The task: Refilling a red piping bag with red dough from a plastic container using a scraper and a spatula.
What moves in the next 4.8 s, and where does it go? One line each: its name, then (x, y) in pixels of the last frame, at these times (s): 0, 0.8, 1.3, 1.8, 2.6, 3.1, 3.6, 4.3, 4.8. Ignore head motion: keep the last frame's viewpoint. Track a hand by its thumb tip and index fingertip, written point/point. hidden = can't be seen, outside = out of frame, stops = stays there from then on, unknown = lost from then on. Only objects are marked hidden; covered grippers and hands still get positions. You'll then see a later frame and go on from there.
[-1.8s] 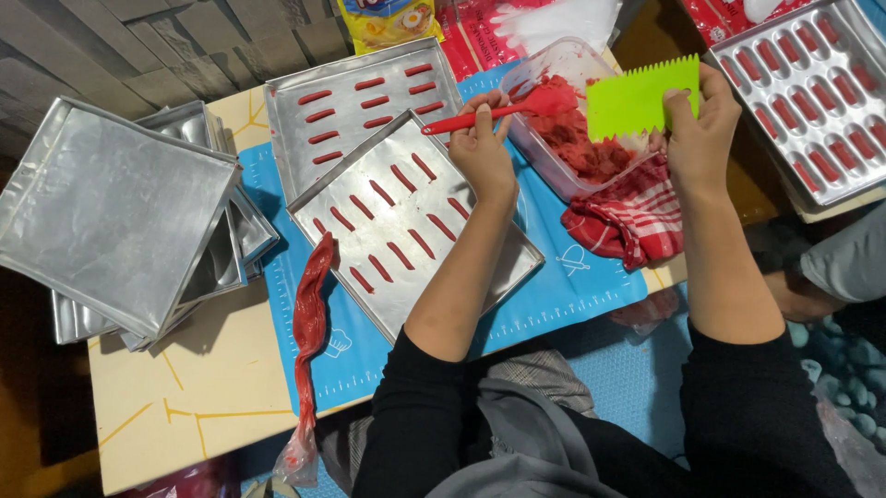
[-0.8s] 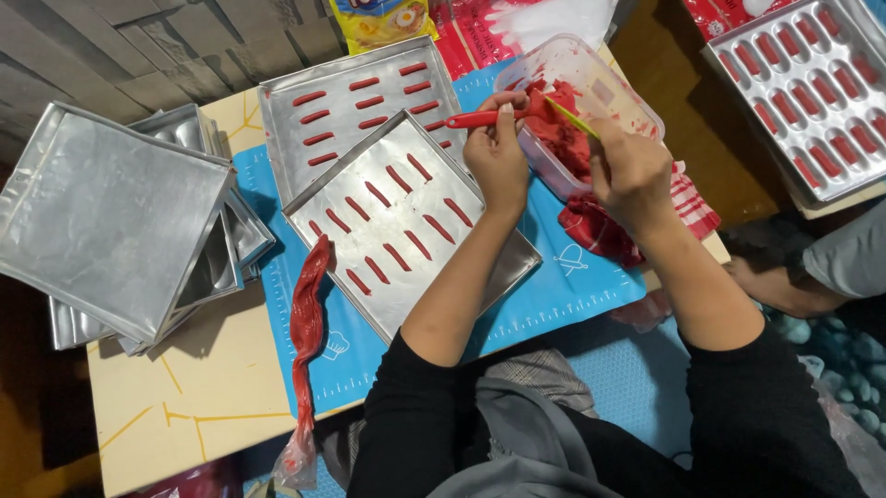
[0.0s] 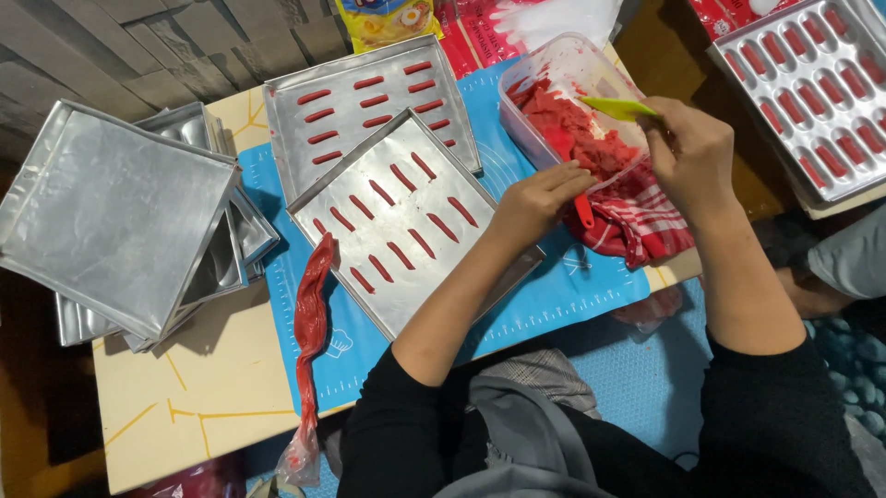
green serrated scraper: (619, 107) (609, 103) (588, 128) (638, 87) (658, 92) (620, 113) (590, 129) (597, 110) (573, 128)
red spatula: (572, 177) (573, 176) (572, 175) (559, 155) (512, 116) (510, 120) (510, 121) (518, 126) (512, 131)
left hand: (570, 197)/(589, 177) (581, 203)/(593, 191) (578, 204)/(592, 190) (565, 172)/(570, 151) (490, 116)/(492, 107) (491, 115)/(486, 110) (495, 116)/(490, 112) (501, 125)/(495, 120) (503, 126)/(497, 121)
right hand: (655, 128)/(646, 100) (629, 110)/(623, 107) (611, 135)/(607, 127) (670, 85)/(666, 65) (673, 107)/(698, 97) (636, 123)/(650, 110) (598, 150)/(609, 141) (598, 123)/(604, 124) (579, 152)/(585, 150)

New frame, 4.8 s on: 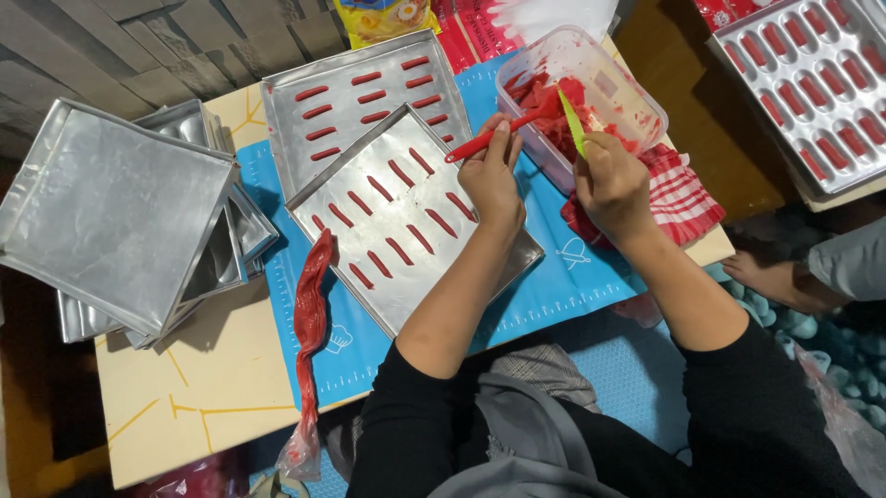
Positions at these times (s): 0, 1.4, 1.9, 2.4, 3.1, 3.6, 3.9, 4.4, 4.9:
green serrated scraper: (573, 125) (606, 122) (642, 85) (668, 73) (676, 55) (671, 61) (632, 77) (616, 105) (636, 92)
red spatula: (512, 127) (583, 182) (583, 179) (567, 154) (562, 151) (565, 153) (575, 175) stops
left hand: (503, 123)/(497, 117) (586, 216)/(600, 202) (583, 212)/(597, 196) (566, 172)/(577, 143) (560, 170)/(563, 143) (550, 185)/(553, 154) (536, 204)/(533, 167) (483, 272)/(479, 238) (446, 305)/(446, 283)
right hand: (579, 148)/(585, 146) (632, 133)/(630, 119) (661, 89)/(668, 81) (696, 65)/(702, 48) (705, 44)/(714, 25) (693, 60)/(695, 56) (655, 77)/(662, 63) (640, 107)/(642, 87) (660, 95)/(660, 79)

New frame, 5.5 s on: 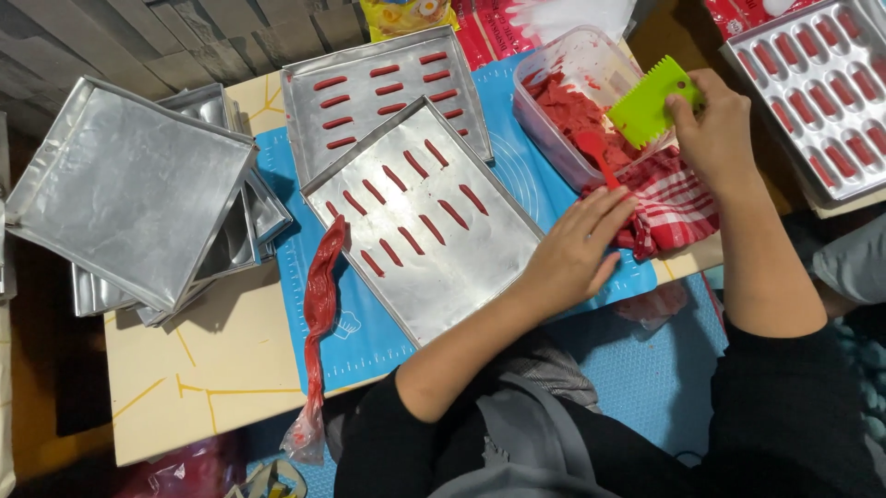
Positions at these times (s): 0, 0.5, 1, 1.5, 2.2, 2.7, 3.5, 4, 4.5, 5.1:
green serrated scraper: (652, 102) (667, 87) (644, 82) (662, 91) (659, 77) (646, 92) (647, 113) (653, 94) (619, 123) (645, 104)
red spatula: (604, 166) (558, 123) (560, 121) (549, 110) (543, 115) (568, 127) (561, 118) (564, 128) (553, 118) (565, 116)
left hand: (617, 256)/(630, 198) (534, 129)/(537, 112) (539, 131)/(543, 112) (518, 118)/(520, 98) (484, 122)/(490, 108) (557, 144)/(563, 123) (530, 126)/(525, 108) (529, 132)/(524, 111) (526, 119)/(522, 104) (527, 116)/(523, 103)
right hand: (677, 101)/(682, 81) (698, 87)/(698, 74) (673, 85)/(669, 71) (692, 92)/(699, 73) (690, 81)/(685, 68) (677, 98)/(676, 81) (656, 129)/(660, 123) (664, 108)/(672, 105) (628, 135)/(634, 138) (653, 110)/(665, 117)

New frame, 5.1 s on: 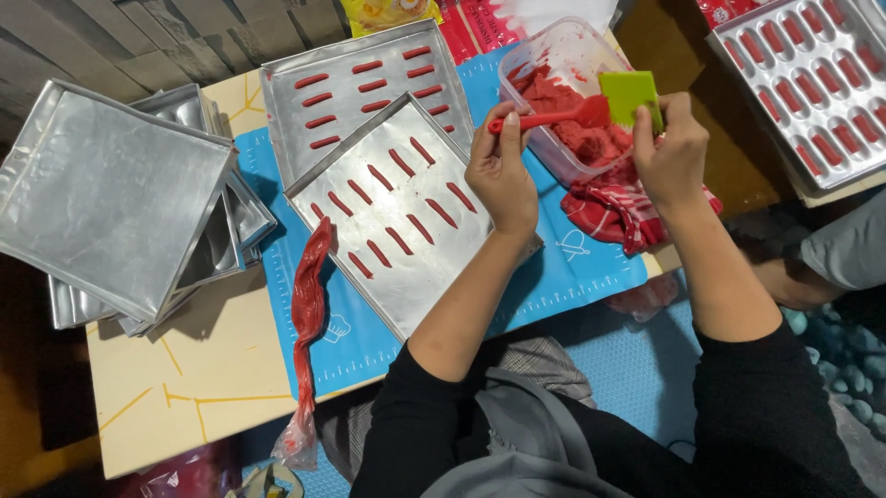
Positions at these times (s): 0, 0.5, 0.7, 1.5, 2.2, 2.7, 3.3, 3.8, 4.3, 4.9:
green serrated scraper: (630, 98) (639, 94) (652, 77) (653, 86) (636, 120) (619, 97) (619, 57) (589, 72) (622, 62) (605, 54)
red spatula: (550, 118) (533, 106) (541, 111) (618, 151) (607, 153) (620, 163) (605, 153) (621, 154) (607, 153) (593, 157)
left hand: (512, 116)/(508, 102) (473, 113)/(470, 98) (506, 116)/(501, 96) (627, 213)/(649, 197) (618, 219)/(636, 200) (631, 244)/(648, 228) (631, 211)/(650, 187) (641, 205)/(666, 174) (621, 199)/(636, 163) (592, 206)/(581, 158)
right hand: (639, 105)/(651, 110) (645, 111)/(663, 117) (670, 84)/(686, 91) (691, 79)/(682, 78) (689, 133)/(671, 117) (660, 102)/(639, 81) (652, 55)/(650, 43) (618, 60)/(613, 51) (652, 53)/(646, 32) (636, 51)/(634, 28)

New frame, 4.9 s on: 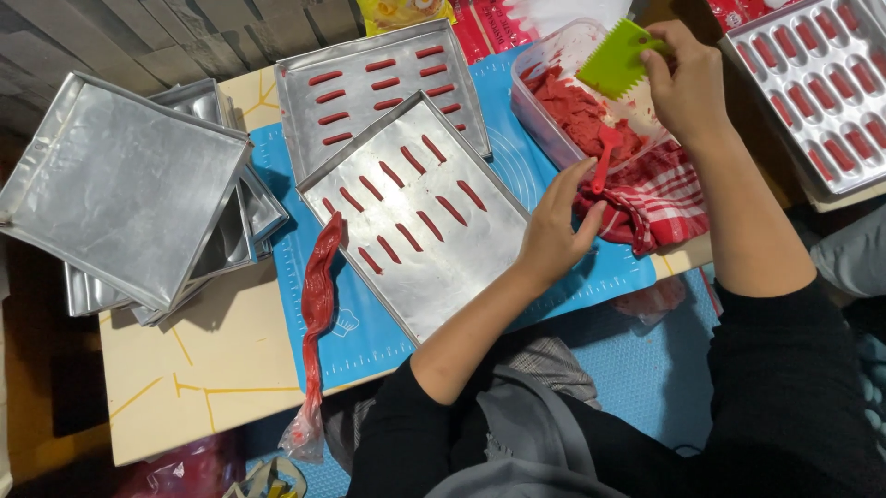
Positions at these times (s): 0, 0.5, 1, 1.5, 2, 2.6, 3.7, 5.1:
green serrated scraper: (619, 58) (612, 76) (644, 108) (647, 99) (666, 88) (694, 78) (654, 104) (462, 242)
red spatula: (605, 158) (605, 158) (605, 158) (605, 158) (594, 162) (577, 113) (556, 110) (595, 166)
left hand: (602, 208)/(592, 160) (525, 285)/(516, 247) (380, 334)/(379, 321) (378, 332)/(375, 318) (578, 208)/(593, 161) (557, 127)/(562, 106) (536, 125)/(538, 106) (373, 345)/(390, 338)
right hand: (650, 55)/(649, 32) (645, 75)/(634, 52) (664, 108)/(679, 102) (676, 103)/(686, 96) (687, 101)/(704, 89) (716, 99)/(714, 90) (681, 115)/(675, 109) (479, 234)/(473, 233)

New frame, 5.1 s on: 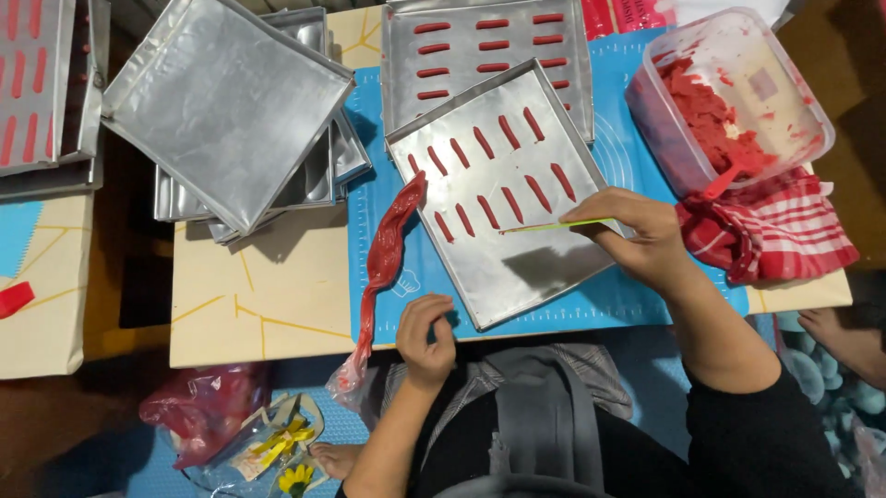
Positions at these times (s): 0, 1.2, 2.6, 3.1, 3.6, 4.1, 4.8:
green serrated scraper: (556, 225) (480, 230) (505, 224) (524, 220) (527, 222) (529, 228) (579, 212)
left hand: (438, 309)/(454, 305) (415, 308)/(438, 304) (495, 324)/(479, 311) stops
right hand: (577, 221)/(572, 219) (496, 226)/(483, 227) (525, 221)/(511, 217) (545, 213)/(535, 213) (550, 212)/(543, 215) (550, 216)/(539, 220) (619, 224)/(606, 204)

